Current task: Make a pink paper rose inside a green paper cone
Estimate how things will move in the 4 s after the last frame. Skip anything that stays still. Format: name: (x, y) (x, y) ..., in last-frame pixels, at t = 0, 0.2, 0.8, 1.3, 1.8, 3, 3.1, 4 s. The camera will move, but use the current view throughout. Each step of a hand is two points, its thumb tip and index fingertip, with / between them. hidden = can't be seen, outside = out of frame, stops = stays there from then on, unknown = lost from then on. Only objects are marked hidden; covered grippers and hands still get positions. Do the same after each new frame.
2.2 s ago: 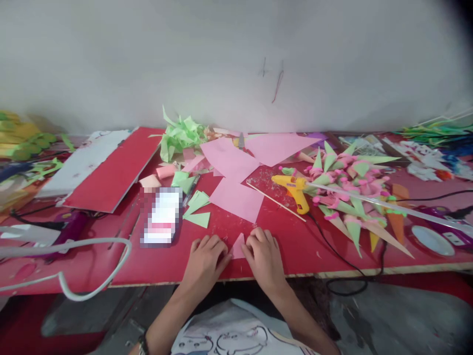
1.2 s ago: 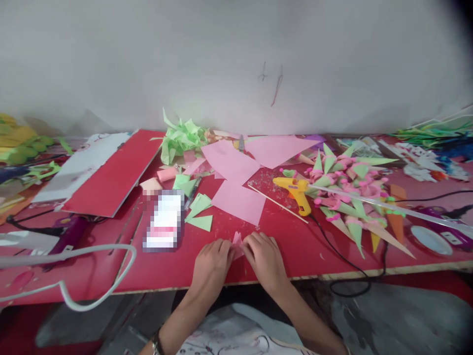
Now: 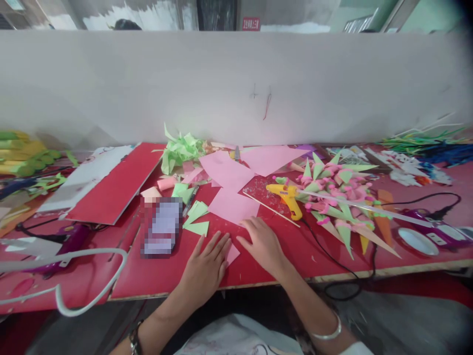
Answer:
small folded pink paper triangle: (231, 254) (231, 256) (215, 201) stops
pink paper sheet: (234, 206) (234, 206) (232, 205) (229, 191) (263, 235) (260, 245) (259, 245) (249, 237)
left hand: (226, 260)/(234, 241) (229, 262)/(235, 243) (219, 246)/(222, 231) (178, 226)/(164, 204) (206, 247)/(205, 224) (232, 217)/(241, 198) (242, 240)/(251, 217) (242, 263)/(243, 225)
right hand: (240, 235)/(239, 226) (244, 226)/(242, 211) (214, 216)/(219, 203) (242, 189)/(238, 188) (279, 215)/(281, 204) (283, 247)/(273, 245) (281, 248)/(270, 244) (248, 235)/(254, 239)

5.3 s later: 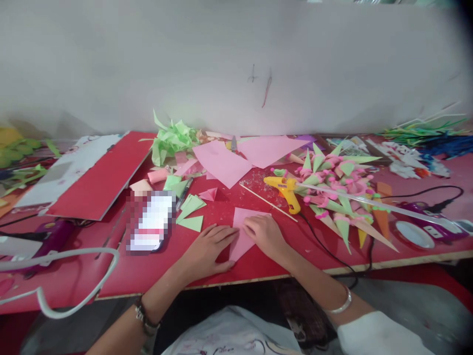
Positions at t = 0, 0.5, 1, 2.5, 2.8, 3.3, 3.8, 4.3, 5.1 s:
pink paper sheet: (245, 232) (246, 232) (247, 231) (254, 224) (251, 255) (245, 257) (244, 244) (243, 242) (240, 243)
left hand: (234, 263)/(242, 234) (230, 268)/(242, 233) (229, 267)/(242, 232) (246, 232)/(248, 231) (232, 237)/(240, 235) (228, 268)/(238, 262) (232, 257)/(224, 261) (221, 256)/(235, 247) (217, 278)/(228, 261)
right hand: (245, 226)/(248, 233) (246, 251)/(237, 243) (263, 258)/(255, 246) (271, 237)/(269, 223) (272, 246)/(258, 239) (259, 274)/(248, 261) (247, 252)/(252, 252) (249, 246)/(256, 251) (249, 265)/(234, 262)

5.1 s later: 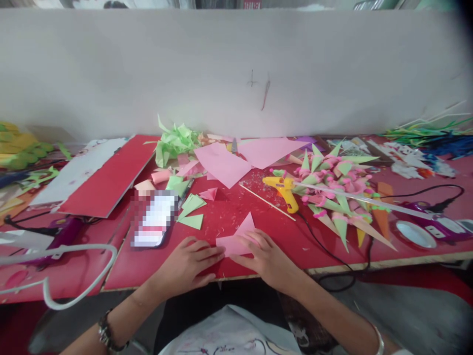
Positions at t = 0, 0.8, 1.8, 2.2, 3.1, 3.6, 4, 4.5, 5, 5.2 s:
pink paper sheet: (238, 240) (240, 242) (248, 238) (248, 238) (256, 241) (256, 242) (252, 242) (252, 244) (251, 246) (242, 243)
pink paper strip: hidden hidden hidden hidden hidden hidden (263, 245) (264, 242) (304, 250) (298, 249)
left hand: (215, 273)/(226, 257) (209, 274)/(225, 260) (234, 243)/(239, 233) (235, 240)/(236, 224) (245, 249)/(248, 230) (246, 246)/(247, 227) (250, 245)/(247, 226) (250, 245)/(247, 224) (250, 244)/(248, 225) (213, 216)/(214, 201)
right hand: (247, 261)/(232, 258) (267, 246)/(249, 230) (255, 218)/(244, 223) (251, 219)/(247, 213) (261, 222)/(257, 212) (258, 218)/(255, 214) (260, 224)/(255, 221) (265, 236)/(263, 219) (307, 246)/(310, 228) (301, 244)/(308, 226)

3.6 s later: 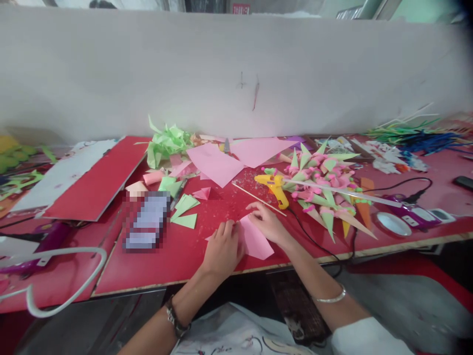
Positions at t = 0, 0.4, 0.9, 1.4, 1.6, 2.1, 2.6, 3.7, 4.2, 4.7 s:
pink paper sheet: (249, 239) (245, 238) (245, 240) (245, 242) (235, 239) (235, 239) (236, 236) (236, 246) (236, 256) (232, 241)
pink paper strip: hidden (256, 241) (256, 238) (294, 244) (289, 242) (237, 197) (195, 159) stops
left hand: (240, 243)/(240, 225) (244, 242)/(240, 224) (243, 241)/(240, 221) (243, 241)/(241, 223) (206, 214)/(207, 199) (200, 229)/(202, 209) (223, 246)/(222, 230) (228, 278)/(233, 249) (223, 267)/(233, 253) (218, 251)/(213, 257)
right hand: (251, 215)/(248, 211) (253, 221)/(247, 218) (257, 232)/(255, 216) (297, 240)/(300, 223) (291, 238)/(298, 221) (238, 193)/(237, 176) (190, 155)/(189, 154) (250, 245)/(241, 253) (249, 263)/(240, 260) (245, 240)/(254, 250)

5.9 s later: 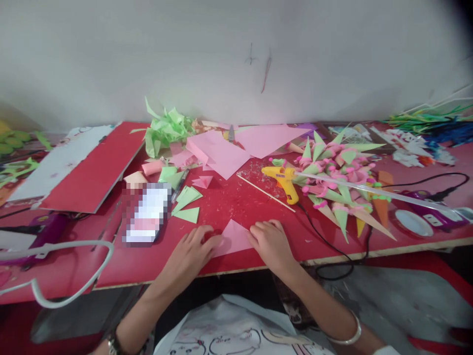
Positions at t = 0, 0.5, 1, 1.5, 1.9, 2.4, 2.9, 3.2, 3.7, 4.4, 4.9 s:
pink paper sheet: (234, 240) (235, 238) (230, 239) (233, 239) (234, 241) (234, 240) (234, 241) (240, 243) (233, 241) (218, 254) (225, 254)
left hand: (210, 248)/(219, 242) (206, 261)/(229, 256) (190, 269)/(217, 259) (191, 268)/(216, 259) (192, 268)/(214, 260) (221, 263)/(227, 241) (220, 257)/(226, 228) (229, 256)/(230, 224) (226, 240)/(223, 248) (201, 243)/(186, 264) (214, 234)/(213, 240)
right hand: (249, 231)/(253, 239) (248, 231)/(252, 239) (237, 251)/(223, 249) (264, 255)/(246, 252) (287, 252)/(266, 245) (247, 253)/(237, 235) (248, 251)/(232, 228) (254, 229)/(243, 217) (242, 234)/(235, 235) (276, 212)/(278, 223) (225, 236)/(236, 246)

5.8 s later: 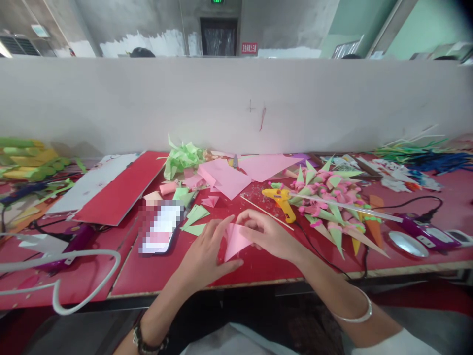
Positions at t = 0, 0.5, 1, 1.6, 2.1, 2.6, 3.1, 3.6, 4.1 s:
pink paper sheet: (236, 241) (227, 231) (238, 249) (238, 251) (222, 241) (232, 253) (241, 241) (242, 250) (237, 225)
left hand: (238, 258)/(233, 218) (228, 235)/(236, 221) (209, 239)/(225, 243) (226, 238)/(224, 245) (203, 238)/(202, 245) (226, 236)/(225, 243) (189, 224)/(193, 229) (195, 228)/(196, 231) (224, 242)/(226, 221)
right hand: (241, 230)/(238, 228) (231, 252)/(233, 217) (258, 239)/(245, 243) (237, 238)/(238, 245) (270, 220)/(271, 230) (237, 236)/(241, 246) (254, 226)/(256, 238) (254, 236)/(255, 245) (252, 222)/(247, 229)

